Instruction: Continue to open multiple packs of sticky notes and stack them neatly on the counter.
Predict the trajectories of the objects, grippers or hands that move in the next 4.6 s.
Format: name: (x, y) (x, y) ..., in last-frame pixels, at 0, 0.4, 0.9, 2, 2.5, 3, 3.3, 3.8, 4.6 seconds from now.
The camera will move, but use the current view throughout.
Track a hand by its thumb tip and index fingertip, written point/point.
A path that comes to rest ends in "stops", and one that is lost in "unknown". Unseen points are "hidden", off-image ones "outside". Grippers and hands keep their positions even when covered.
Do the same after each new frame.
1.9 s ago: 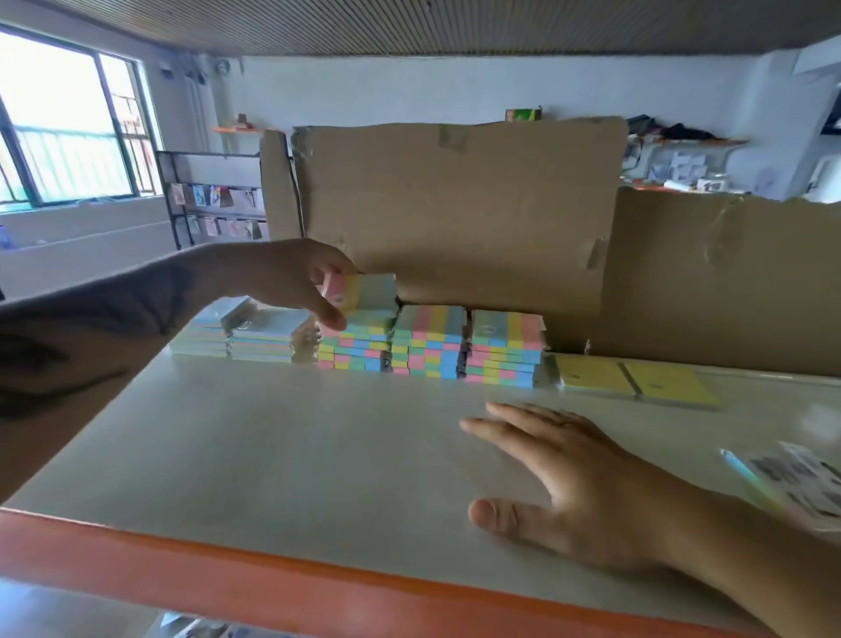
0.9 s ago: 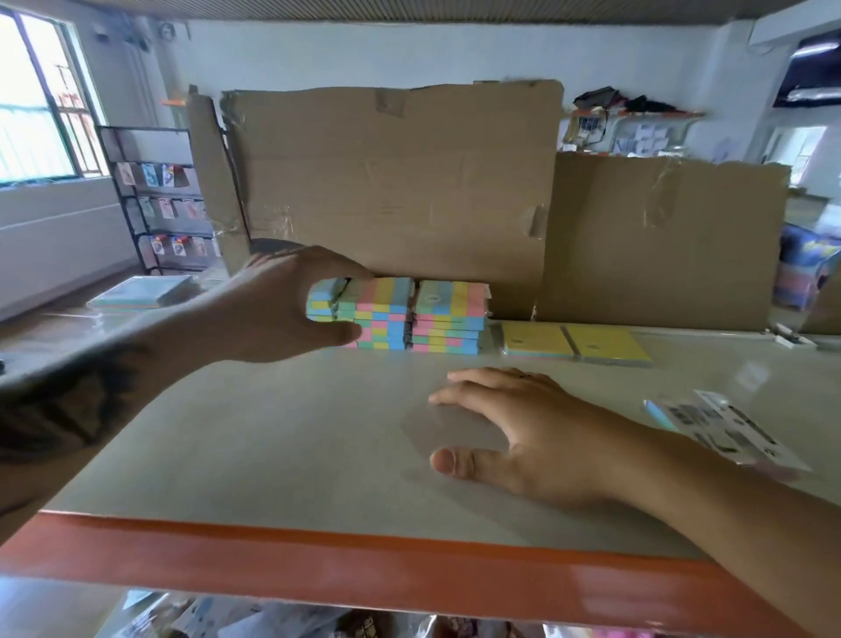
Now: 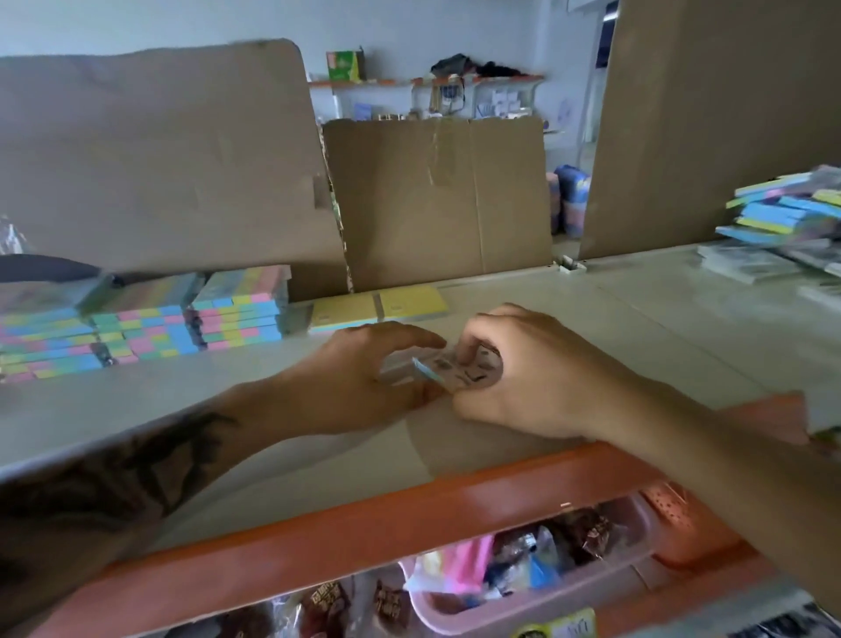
pastel striped sticky note pack: (456, 370) (407, 358) (293, 299) (134, 288) (144, 289) stops
left hand: (441, 391)/(445, 345) (374, 357)/(377, 356) (256, 340)/(275, 333) (43, 483)/(98, 397) (38, 485)/(95, 409) (504, 434)/(465, 390) outside/(733, 380) outside (806, 181)/(806, 186)
right hand: (446, 403)/(462, 368) (393, 332)/(410, 335) (298, 319)/(298, 307) (129, 322)/(128, 285) (122, 340)/(118, 272) (529, 445)/(510, 373) outside/(801, 380) outside outside

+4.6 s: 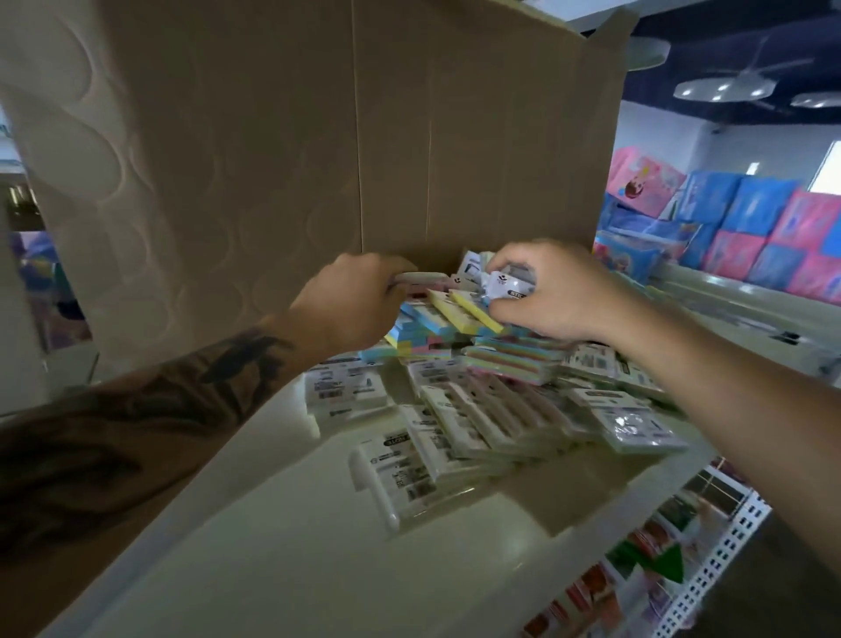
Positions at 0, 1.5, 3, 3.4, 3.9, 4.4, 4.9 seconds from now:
blue sticky note pack: (506, 283) outside outside stops

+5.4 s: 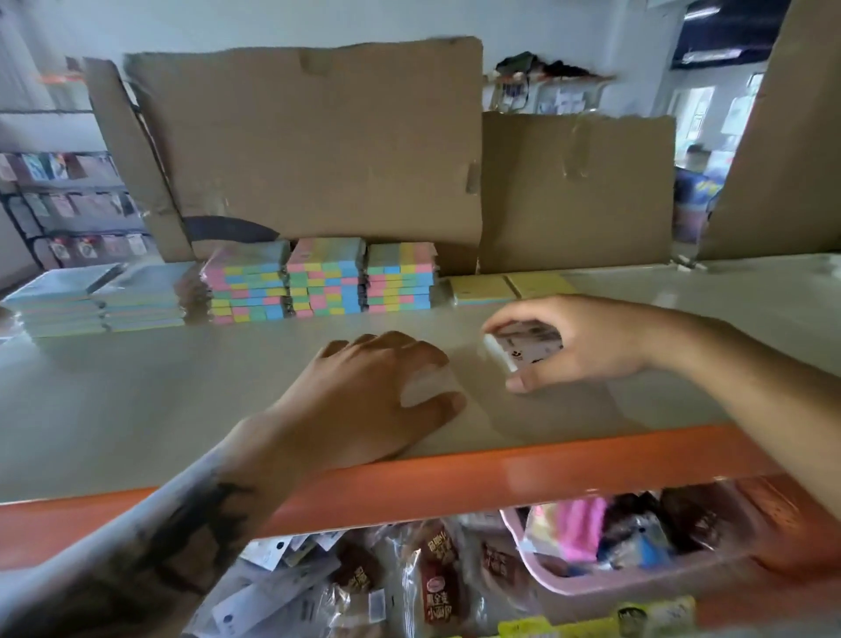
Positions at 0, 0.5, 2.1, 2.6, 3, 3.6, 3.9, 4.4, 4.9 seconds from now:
blue sticky note pack: (526, 346) (510, 370) (33, 309) (2, 267) outside (7, 260) (44, 267) (69, 269) (76, 272)
left hand: (468, 390)/(453, 345) (462, 401)/(463, 337) (31, 373)/(76, 285) (24, 320)/(70, 249) unknown
right hand: (506, 393)/(480, 336) (486, 404)/(461, 339) (96, 416)/(120, 301) (88, 427)/(129, 352) (82, 342)/(101, 293) (133, 308)/(136, 267) (131, 313)/(138, 276) (131, 313)/(148, 278) (97, 302)/(124, 260)

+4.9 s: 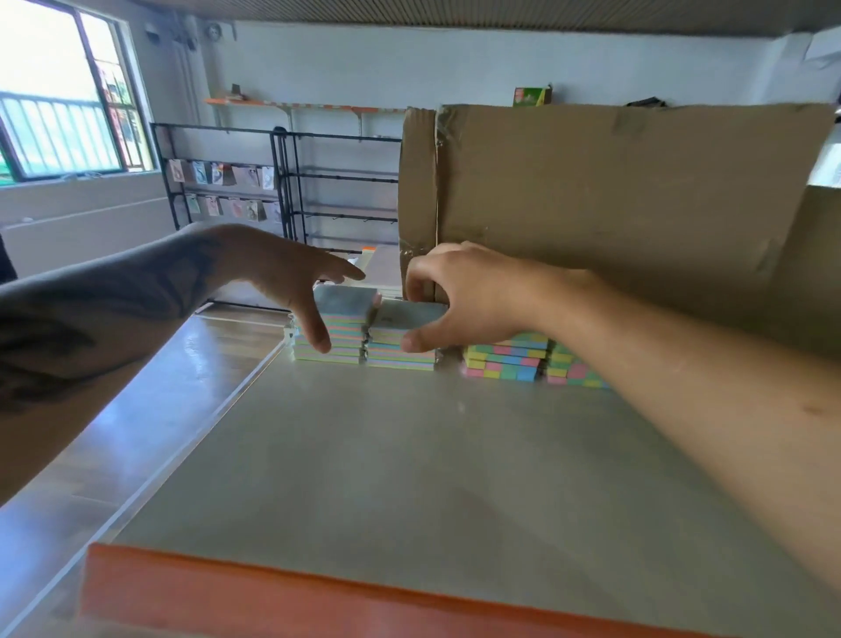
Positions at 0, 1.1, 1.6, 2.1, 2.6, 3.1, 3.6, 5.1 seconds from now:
left hand: (326, 351)/(357, 274) outside outside outside outside outside outside outside
right hand: (398, 347)/(415, 304) outside outside outside outside outside outside outside

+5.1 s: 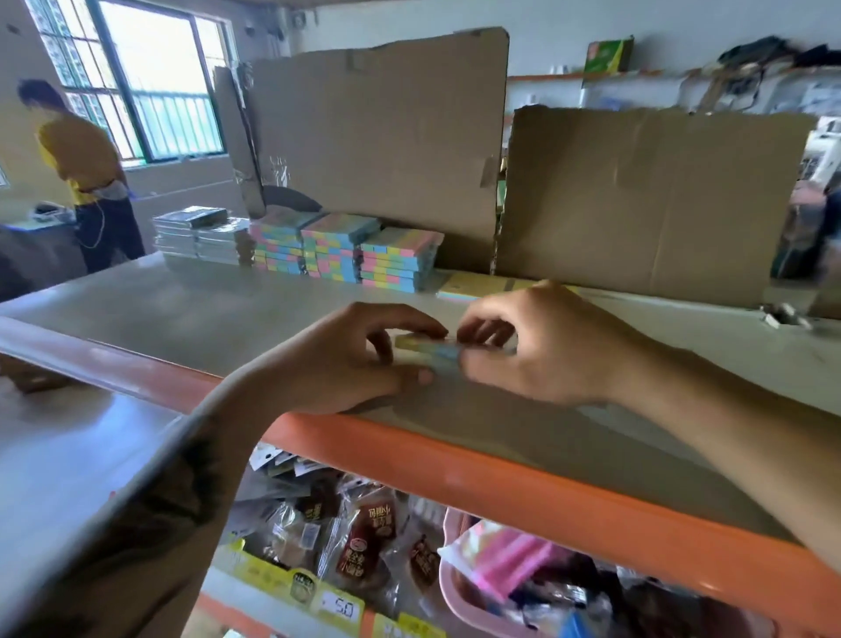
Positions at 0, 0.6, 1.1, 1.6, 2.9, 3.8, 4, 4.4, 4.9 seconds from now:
pastel striped sticky note pack: (431, 347) (455, 324) (438, 299) (428, 339) (398, 235) stops
blue sticky note pack: hidden (507, 366) (507, 366) (507, 366) (507, 366) (545, 363) (553, 355) (529, 324) (371, 308)
left hand: (425, 370)/(449, 331) (435, 343)/(420, 291) (396, 313)/(400, 306) (393, 307)/(396, 328) (370, 358)/(366, 315) (519, 379)/(526, 343) (519, 355)/(521, 340) (496, 327)/(515, 330) (373, 355)/(376, 259)
right hand: (458, 363)/(459, 351) (462, 322)/(478, 307) (437, 340)/(465, 296) (439, 395)/(427, 308) (389, 256)/(395, 229) (561, 369)/(555, 355) (565, 316)/(572, 348) (534, 399)/(532, 299) (376, 362)/(392, 298)

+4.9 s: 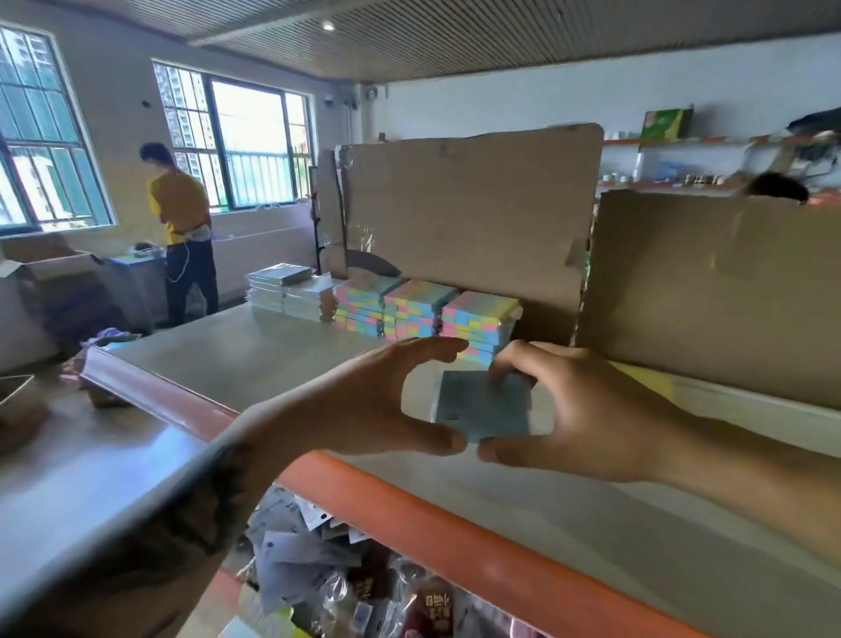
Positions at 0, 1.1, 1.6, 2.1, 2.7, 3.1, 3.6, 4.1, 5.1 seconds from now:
blue sticky note pack: (482, 405) hidden hidden (308, 281) (308, 281) hidden hidden hidden hidden
right hand: (479, 458)/(490, 385) (256, 388)/(289, 348) (260, 390)/(294, 350) (264, 387)/(303, 348) (491, 508)/(535, 434) outside unknown

